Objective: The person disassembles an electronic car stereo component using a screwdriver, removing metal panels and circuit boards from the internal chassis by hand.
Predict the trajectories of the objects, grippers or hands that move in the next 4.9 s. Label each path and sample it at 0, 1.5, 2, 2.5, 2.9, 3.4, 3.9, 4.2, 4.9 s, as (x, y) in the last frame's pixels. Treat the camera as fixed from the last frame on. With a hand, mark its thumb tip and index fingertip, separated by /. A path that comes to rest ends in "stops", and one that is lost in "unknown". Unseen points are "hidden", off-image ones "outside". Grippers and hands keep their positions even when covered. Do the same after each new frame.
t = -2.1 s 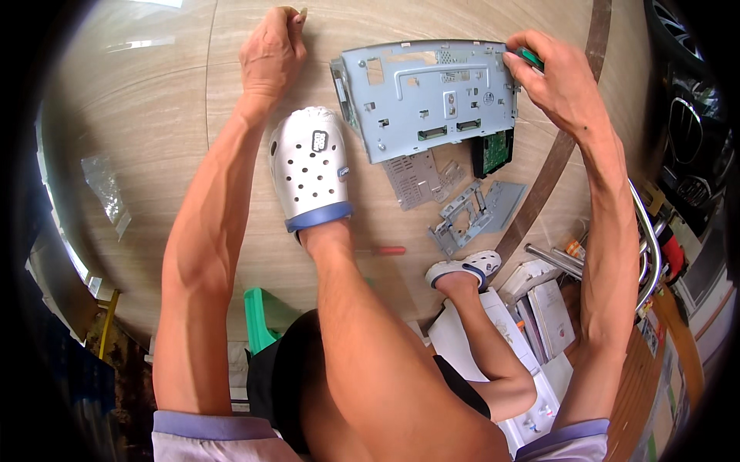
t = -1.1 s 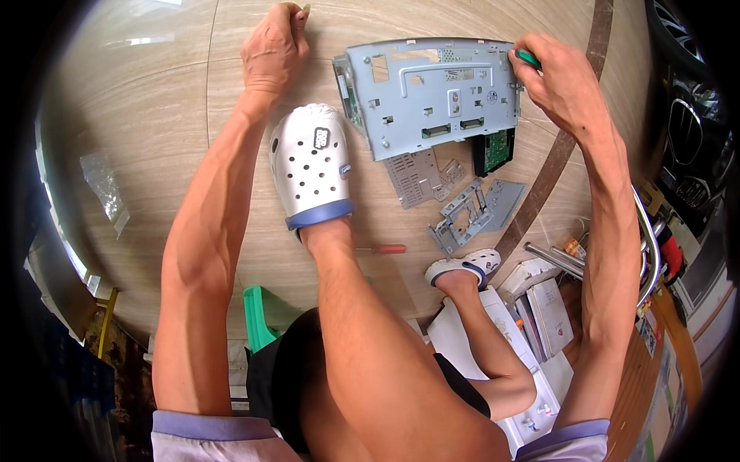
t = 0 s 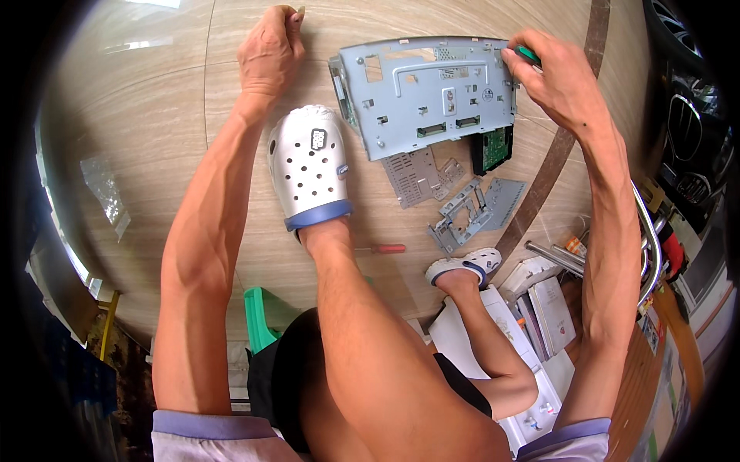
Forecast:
green-handled screwdriver: (526, 54) (520, 49) hidden hidden hidden hidden hidden hidden (499, 229)
left hand: (297, 13)/(288, 12) (294, 18)/(287, 15) (292, 9)/(287, 14) (278, 16)/(271, 15) (277, 18)/(271, 8) (295, 16)/(288, 13) (285, 13)/(273, 7) (283, 17)/(268, 13) (239, 53)/(236, 54)
right hand: (512, 53)/(515, 46) (519, 54)/(520, 47) (516, 46)/(521, 43) (516, 48)/(511, 41) (512, 47)/(517, 47) (516, 49)/(517, 49) (511, 49)/(516, 46) (497, 43)/(493, 33) (492, 227)/(488, 228)

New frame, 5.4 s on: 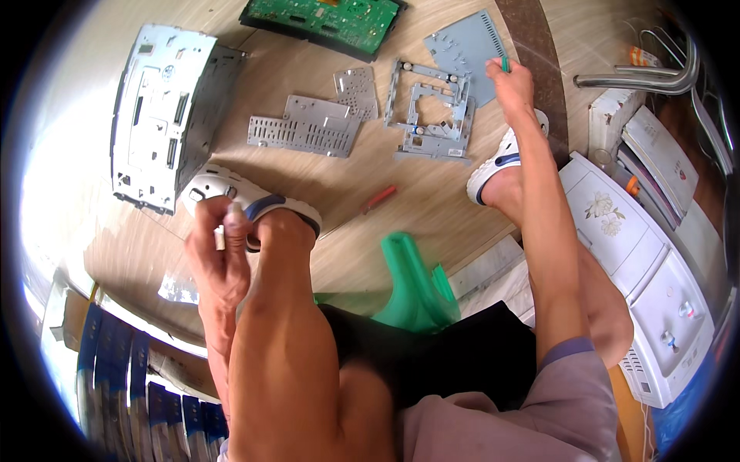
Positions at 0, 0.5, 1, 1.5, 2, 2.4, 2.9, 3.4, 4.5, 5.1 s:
green-handled screwdriver: (504, 65) (497, 59) (476, 108) (409, 138) (412, 131) (504, 73) (512, 69) (515, 100) (253, 30) (173, 211)
left hand: (244, 204)/(244, 206) (359, 143)/(347, 160) (384, 122)/(376, 151) (372, 108)/(373, 137) (371, 106)/(381, 137) (382, 136)/(381, 151) (340, 170)/(332, 172) (283, 185)/(277, 181) (288, 174)/(282, 162) (224, 217)/(212, 206)
right hand: (484, 63)/(486, 65) (478, 57)/(479, 57) (431, 109)/(429, 100) (375, 134)/(378, 121) (381, 125)/(384, 122) (483, 63)/(484, 66) (492, 60)/(493, 63) (492, 91)/(493, 100) (213, 22)/outside (171, 224)/(160, 183)

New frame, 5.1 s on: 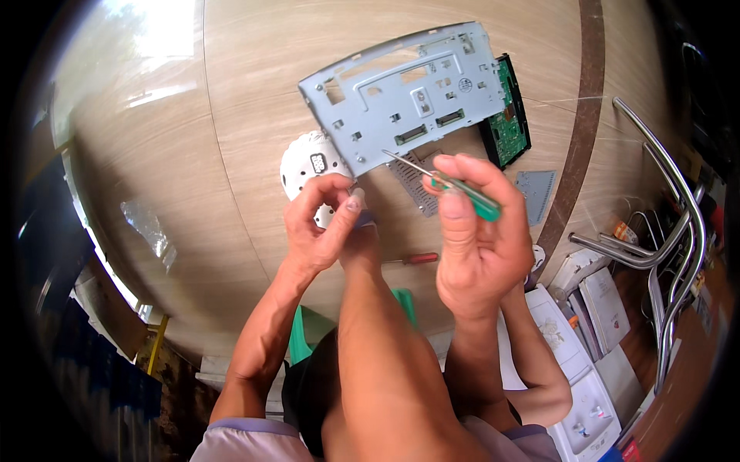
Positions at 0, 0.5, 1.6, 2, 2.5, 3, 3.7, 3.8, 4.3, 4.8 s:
green-handled screwdriver: (456, 191) (414, 198) (374, 101) (376, 99) (344, 73) (371, 74) (324, 80) (308, 86) (354, 83) (361, 76)
left hand: (349, 197)/(340, 177) (377, 177)/(345, 142) (380, 165)/(353, 143) (378, 163)/(352, 141) (386, 163)/(356, 141) (387, 161)/(358, 137) (393, 164)/(370, 140) stops
right hand: (432, 192)/(454, 158) (388, 199)/(411, 168) (346, 108)/(365, 72) (346, 103)/(364, 72) (330, 71)/(312, 27) (324, 81)/(348, 71) (303, 83)/(294, 64) (290, 96)/(281, 76) (324, 80)/(320, 56) (344, 74)/(335, 47)

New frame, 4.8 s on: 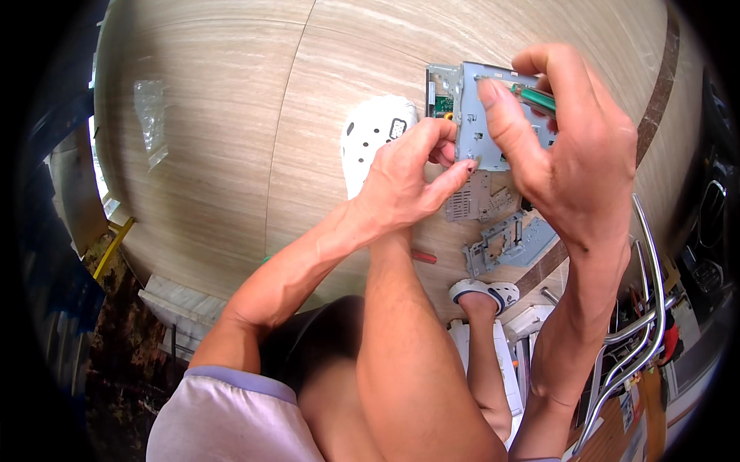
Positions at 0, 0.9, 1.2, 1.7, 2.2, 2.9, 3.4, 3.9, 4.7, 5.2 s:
green-handled screwdriver: (526, 94) (540, 108) (542, 99) (537, 89) (525, 86) (521, 86) (549, 101) hidden hidden hidden
left hand: (464, 166)/(456, 131) (456, 153)/(445, 125) (473, 92)/(470, 60) (487, 63)/(483, 47) (464, 58)/(459, 49) (455, 73)/(450, 57) (482, 79)/(468, 66) (442, 78)/(439, 66) (433, 81)/(440, 59) (425, 81)/(420, 64)
right hand: (514, 82)/(518, 57) (517, 92)/(517, 65) (507, 74)/(518, 60) (497, 65)/(507, 53) (493, 58)/(502, 53) (491, 62)/(497, 44) (510, 64)/(519, 54) (480, 75)/(492, 73) (471, 94)/(490, 88) (473, 86)/(497, 74)

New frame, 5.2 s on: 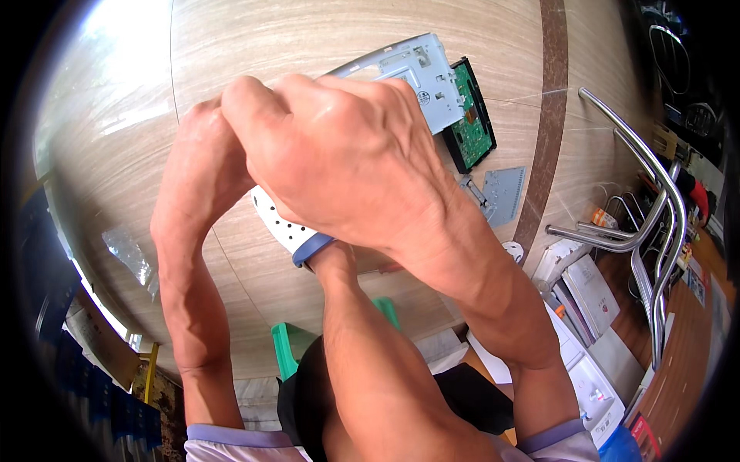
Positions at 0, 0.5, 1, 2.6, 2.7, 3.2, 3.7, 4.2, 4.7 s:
green-handled screwdriver: hidden hidden (438, 164) (494, 223) (498, 237) (503, 206) (514, 228) (499, 130) (482, 107)
silver metal car stereo chassis: (391, 95) (391, 95) (391, 95) (391, 95) (391, 95) (391, 95) (391, 95) (391, 95) (369, 113)
left hand: (267, 136)/(257, 124) (273, 130)/(271, 113) (257, 120)/(261, 118) (444, 263)/(446, 256) (465, 240)/(462, 239) (501, 187)/(494, 181) (449, 198)/(442, 191) (284, 146)/(286, 137) (309, 141)/(302, 151)
right hand: (266, 134)/(278, 107) (296, 106)/(301, 97) (405, 130)/(409, 145) (477, 208)/(473, 209) (499, 213)/(495, 216) (498, 192)/(499, 194) (511, 211)/(506, 211) (483, 100)/(479, 97) (460, 83)/(461, 91)

